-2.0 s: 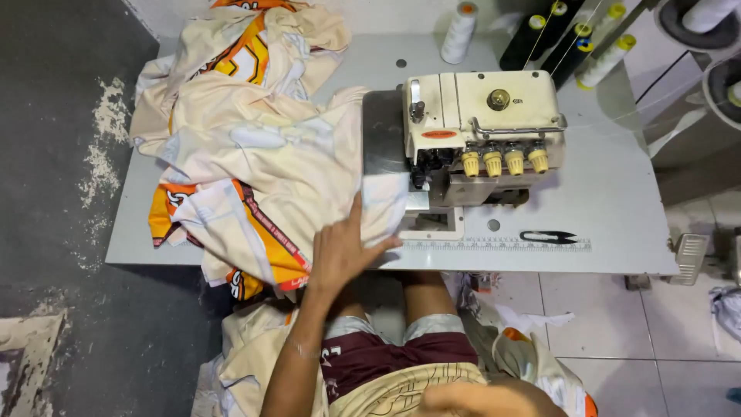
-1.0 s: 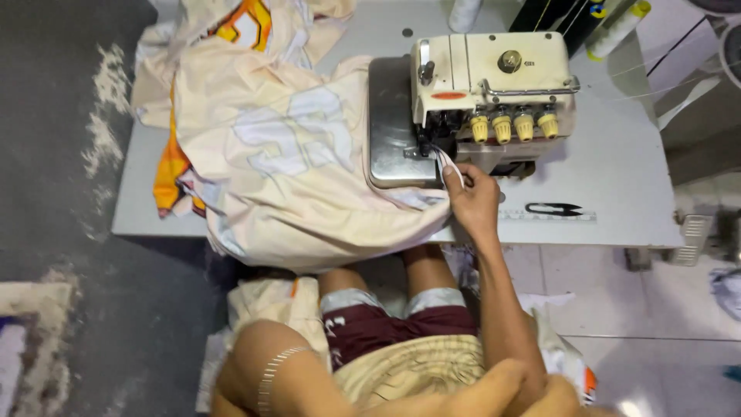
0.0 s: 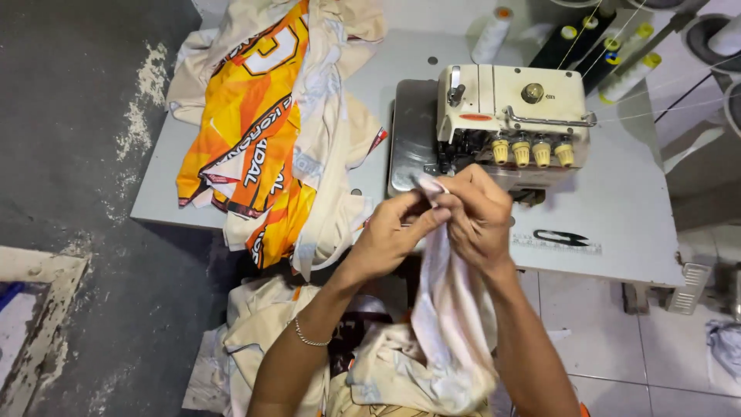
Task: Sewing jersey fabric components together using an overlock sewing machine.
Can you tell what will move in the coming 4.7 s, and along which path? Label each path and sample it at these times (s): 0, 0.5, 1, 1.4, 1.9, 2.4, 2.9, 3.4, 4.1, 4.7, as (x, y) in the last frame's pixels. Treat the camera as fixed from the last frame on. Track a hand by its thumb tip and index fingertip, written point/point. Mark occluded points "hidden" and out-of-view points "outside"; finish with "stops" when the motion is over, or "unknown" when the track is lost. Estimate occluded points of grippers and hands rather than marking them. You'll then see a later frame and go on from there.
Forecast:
cream inside-out jersey: (434, 319) (377, 263) (380, 229) (388, 223) (366, 233) (367, 229) (372, 228) (368, 217) (367, 218) (363, 213)
left hand: (443, 209)/(445, 210) (231, 148)/(244, 152) (454, 206)/(460, 161) (441, 179)/(443, 176) (418, 185)/(414, 176) (425, 173)/(416, 167) (427, 165)/(417, 162) (410, 156)/(397, 135) (432, 172)/(433, 160) (437, 174)/(439, 157)
right hand: (450, 201)/(433, 181) (506, 315)/(512, 310) (445, 203)/(457, 183) (445, 209)/(482, 171) (417, 230)/(443, 215) (426, 226)/(449, 211) (434, 244)/(459, 227) (416, 256)/(429, 244) (424, 306)/(428, 286) (429, 291)/(429, 285)

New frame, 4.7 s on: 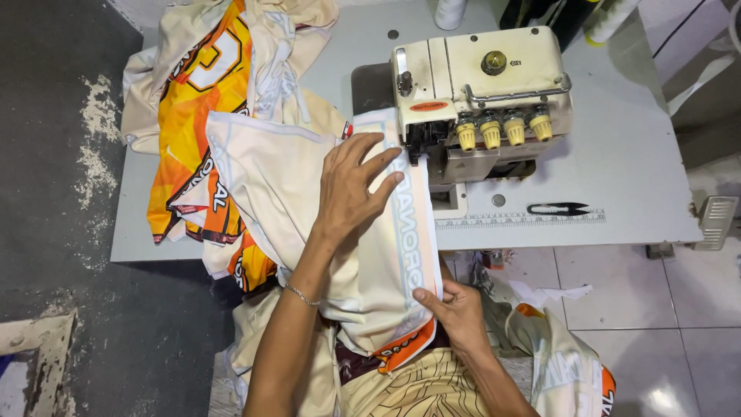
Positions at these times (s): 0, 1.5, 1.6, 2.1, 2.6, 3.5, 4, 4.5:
cream inside-out jersey: (330, 226) (331, 213) (324, 222) (313, 216) (313, 211) (308, 205) (313, 205) (318, 215)
left hand: (399, 174)/(400, 153) (281, 172)/(268, 150) (335, 162)/(335, 147) (391, 159)/(392, 142) (392, 144)/(393, 124) (375, 165)/(373, 142) (354, 203)/(344, 180) (264, 283)/(268, 264)
right hand: (415, 295)/(417, 286) (446, 273)/(453, 256) (430, 227)/(449, 210) (404, 251)/(409, 243) (400, 243)/(426, 217) (405, 284)/(410, 272) (406, 325)/(407, 291) (420, 347)/(398, 284)

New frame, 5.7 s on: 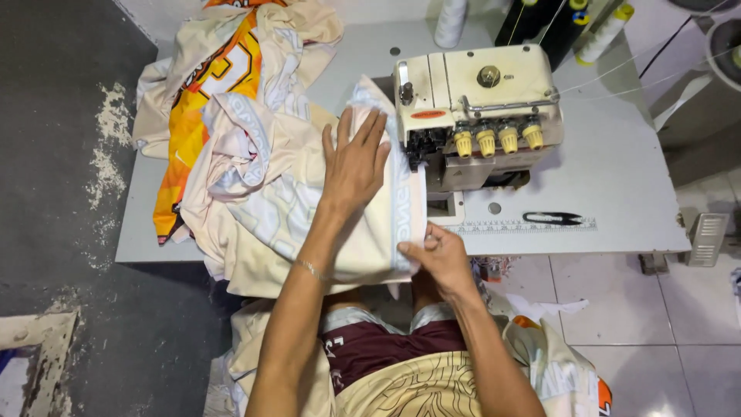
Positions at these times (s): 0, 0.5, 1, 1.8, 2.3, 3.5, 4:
left hand: (385, 143)/(384, 118) (394, 188)/(395, 165) (395, 180)/(395, 153) (384, 132)/(385, 109) (388, 162)/(389, 140) (386, 132)/(388, 110) (348, 127)/(346, 105)
right hand: (399, 244)/(408, 239) (395, 257)/(404, 244) (403, 249)/(410, 230) (401, 236)/(409, 234) (409, 260)/(418, 237) (424, 215)/(421, 205) (420, 208)/(435, 196)

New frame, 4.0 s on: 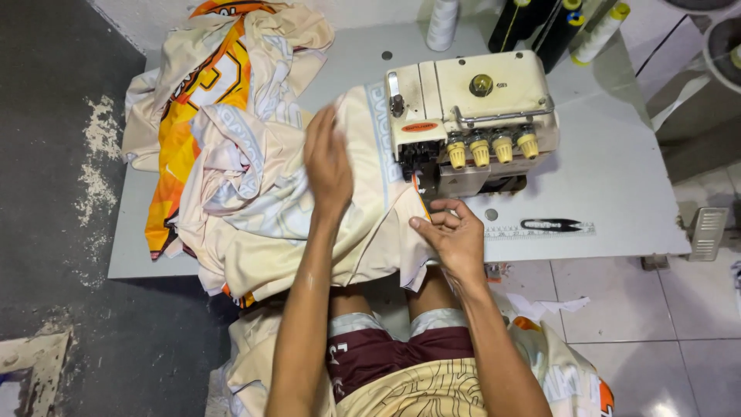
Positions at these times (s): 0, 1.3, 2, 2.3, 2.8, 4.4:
cream inside-out jersey: (295, 197) (302, 200) (298, 196) (282, 191) (268, 195) hidden
left hand: (339, 138)/(336, 116) (263, 201)/(267, 203) (251, 174)/(244, 166) (392, 189)/(390, 177) (375, 155)/(380, 130) unknown
right hand: (414, 219)/(430, 206) (411, 244)/(436, 223) (410, 230)/(435, 213) (406, 199)/(428, 193) (406, 193)/(419, 199) (234, 373)/(226, 346)

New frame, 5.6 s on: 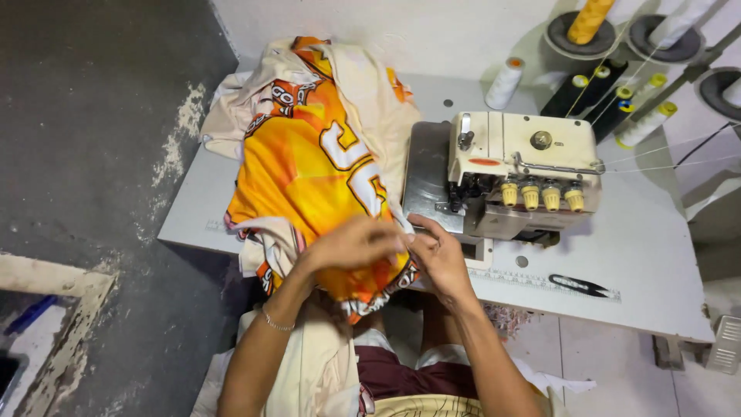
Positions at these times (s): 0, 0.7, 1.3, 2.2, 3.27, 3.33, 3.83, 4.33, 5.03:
orange and cream jersey: (318, 185) (279, 206) (294, 224) (335, 179) (360, 205) (355, 207) (353, 205) (572, 399) (443, 325)
left hand: (397, 243)/(405, 246) (221, 162)/(218, 177) (234, 210)/(221, 191) (284, 68)/(311, 34) (343, 175)/(358, 170) (345, 175)/(360, 168) (349, 179)/(373, 160) (481, 401)/(499, 378) (442, 251)/(458, 234)
right hand: (410, 236)/(410, 221) (324, 363)/(320, 337) (461, 313)/(477, 307) (432, 164)/(435, 139) (456, 216)/(440, 208) (453, 215)/(439, 206) (484, 240)/(474, 244) outside (456, 257)/(454, 240)

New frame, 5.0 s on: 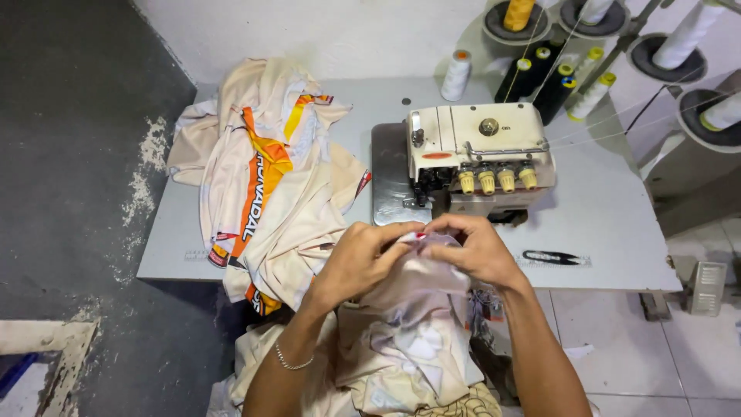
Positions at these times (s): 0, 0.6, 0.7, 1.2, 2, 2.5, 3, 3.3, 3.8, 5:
orange and cream jersey: (411, 319) (407, 304) (401, 300) (406, 309) (397, 309) (401, 303) (396, 297) (397, 293) (403, 281) (345, 250)
left hand: (407, 248)/(420, 230) (342, 218)/(333, 239) (338, 206)/(334, 199) (408, 213)/(402, 199) (390, 218)/(388, 212) (399, 202)/(396, 200) (399, 193)/(397, 192) (400, 171)/(398, 172) (349, 301)/(324, 295) (403, 199)/(403, 179)
right hand: (422, 252)/(418, 235) (447, 235)/(442, 232) (437, 228)/(431, 227) (422, 231)/(424, 226) (412, 253)/(421, 243) (421, 241)/(435, 231) (424, 240)/(442, 228) (420, 237)/(437, 223) (430, 248)/(431, 242) (424, 258)/(427, 245)

